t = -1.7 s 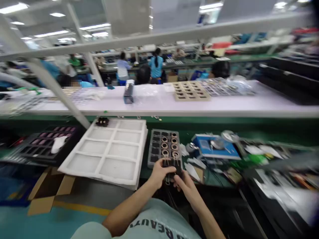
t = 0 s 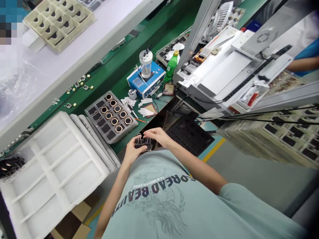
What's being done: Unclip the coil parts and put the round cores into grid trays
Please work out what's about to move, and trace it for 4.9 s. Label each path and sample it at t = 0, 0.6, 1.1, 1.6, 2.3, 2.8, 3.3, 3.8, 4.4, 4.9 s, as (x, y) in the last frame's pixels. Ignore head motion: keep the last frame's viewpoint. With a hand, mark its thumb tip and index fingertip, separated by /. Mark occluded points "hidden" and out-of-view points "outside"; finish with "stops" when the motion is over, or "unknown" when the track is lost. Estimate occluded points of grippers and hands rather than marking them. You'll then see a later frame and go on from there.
bunch of round cores with black binder clips: (143, 142) (146, 150) (134, 150) hidden hidden hidden hidden hidden hidden hidden
round gold-rimmed core: hidden hidden hidden (157, 128) (164, 125) (110, 113) (108, 112) (104, 112) (103, 108) (103, 108)
round gold-rimmed core: hidden hidden hidden (151, 135) (155, 131) (128, 160) (112, 174) (101, 160) (114, 141) (116, 140)
left hand: (147, 147)/(142, 137) (152, 153)/(148, 143) (134, 150)/(131, 148) (150, 132)/(153, 132) (155, 128)/(156, 128) (128, 159)/(127, 155) (104, 177)/(107, 171) (95, 163)/(94, 159) (63, 164)/(59, 162) (24, 169)/(10, 178)
right hand: (145, 134)/(143, 135) (140, 141)/(142, 144) (141, 142)/(143, 137) (157, 131)/(158, 127) (167, 125)/(167, 122) (108, 116)/(106, 116) (103, 114)/(105, 114) (99, 116)/(99, 113) (105, 142)/(107, 141) (111, 145)/(112, 145)

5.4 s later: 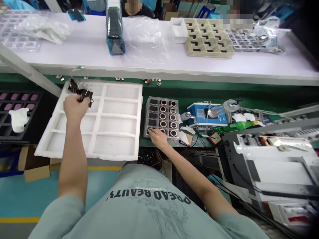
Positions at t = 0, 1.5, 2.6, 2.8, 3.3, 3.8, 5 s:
bunch of round cores with black binder clips: (86, 96) (176, 138) (165, 137) (172, 149) (179, 155) (171, 160) hidden
left hand: (90, 101)/(86, 104) (184, 143)/(174, 135) (177, 143)/(167, 136) (182, 156)/(173, 143) (186, 165)/(179, 149) (176, 169)/(172, 151) (188, 142)/(188, 144)
right hand: (150, 133)/(147, 131) (184, 151)/(180, 149) (171, 153)/(169, 147) (187, 148)/(178, 146) (193, 157)/(186, 146) (180, 154)/(175, 154) (212, 155)/(211, 155)

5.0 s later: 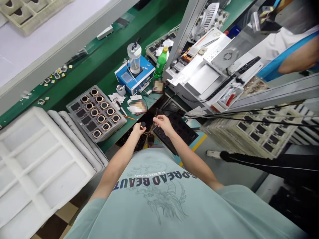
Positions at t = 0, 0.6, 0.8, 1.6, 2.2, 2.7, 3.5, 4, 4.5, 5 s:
round core with black binder clips: outside outside outside outside outside outside (76, 166) (98, 151) (113, 148) (93, 149)
round gold-rimmed core: (155, 120) (115, 124) (96, 129) stops
round gold-rimmed core: (143, 124) (126, 148) (120, 153) (104, 150) (99, 128) (94, 124) (95, 126) (91, 122) stops
left hand: (139, 120)/(141, 121) (121, 146)/(122, 144) (111, 155)/(112, 152) (89, 160)/(90, 158) (49, 175)/(47, 174) outside (59, 178)/(63, 171) (98, 155)/(90, 147) (103, 148)/(103, 145) (85, 151)/(85, 150)
right hand: (154, 118)/(156, 117) (115, 126)/(114, 124) (96, 130)/(93, 129) (94, 139)/(94, 137) (86, 134)/(88, 132) (85, 128)/(85, 130) (85, 132)/(86, 130) (82, 149)/(88, 147) (107, 159)/(114, 158) (122, 154)/(123, 149)

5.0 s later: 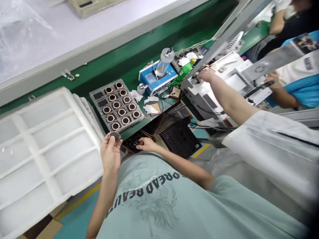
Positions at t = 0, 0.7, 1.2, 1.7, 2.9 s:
round core with black binder clips: (115, 137) (142, 149) (154, 130) (106, 97) hidden
white foam compartment tray: (37, 154) (37, 154) (37, 154) (48, 163) (58, 166)
left hand: (115, 135)/(112, 135) (133, 156)/(133, 153) (50, 215)/(42, 211) outside outside
right hand: (137, 147)/(138, 143) (140, 152)/(142, 143) (152, 130)/(151, 128) (108, 101)/(108, 98) (92, 125)/(94, 123)

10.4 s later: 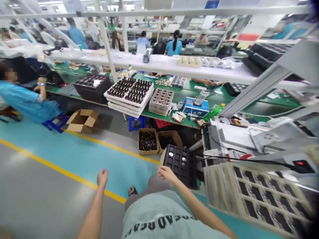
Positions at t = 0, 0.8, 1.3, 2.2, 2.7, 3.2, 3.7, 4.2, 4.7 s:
bunch of round cores with black binder clips: hidden (140, 94) (158, 94) (162, 95) (163, 91) (162, 95) (157, 101) (158, 102) (152, 106)
left hand: (109, 166)/(108, 167) (143, 95)/(140, 96) (159, 88)/(158, 91) (164, 93)/(163, 95) (165, 90)/(163, 92) (164, 94)/(162, 95) (158, 101)/(157, 99) (157, 105)/(160, 102) (154, 105)/(153, 106)
right hand: (158, 169)/(157, 169) (166, 122)/(165, 122) (162, 93)/(158, 99) (164, 95)/(164, 100) (161, 98)/(162, 98) (156, 100)/(156, 104) (162, 101)/(160, 104) (159, 98)/(159, 100) (157, 106)/(160, 108)

